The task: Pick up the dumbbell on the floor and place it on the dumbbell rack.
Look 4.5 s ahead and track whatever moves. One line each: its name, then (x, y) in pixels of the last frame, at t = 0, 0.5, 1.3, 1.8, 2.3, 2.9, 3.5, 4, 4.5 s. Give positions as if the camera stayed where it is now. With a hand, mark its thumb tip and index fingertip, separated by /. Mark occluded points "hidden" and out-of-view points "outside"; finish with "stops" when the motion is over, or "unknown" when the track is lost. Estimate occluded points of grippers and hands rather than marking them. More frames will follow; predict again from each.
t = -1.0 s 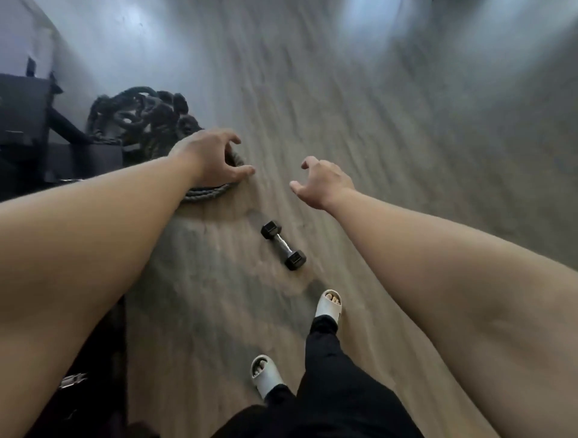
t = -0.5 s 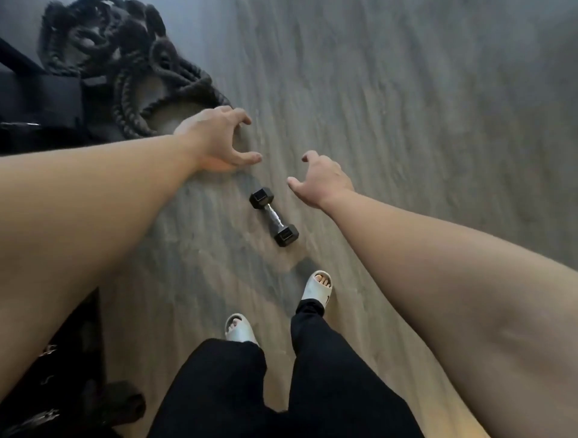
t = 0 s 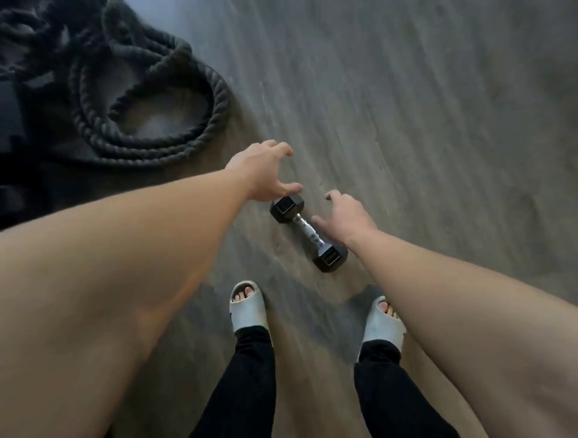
black hex dumbbell with chrome handle: (310, 232) (310, 232) (301, 224) (178, 158) hidden hidden outside outside outside
left hand: (303, 188)/(289, 154) (295, 211)/(287, 181) (290, 212)/(285, 184) (146, 142)/(123, 85) unknown
right hand: (311, 215)/(327, 197) (303, 229)/(316, 216) (298, 229)/(302, 224) (182, 174)/(183, 162) outside outside outside outside outside

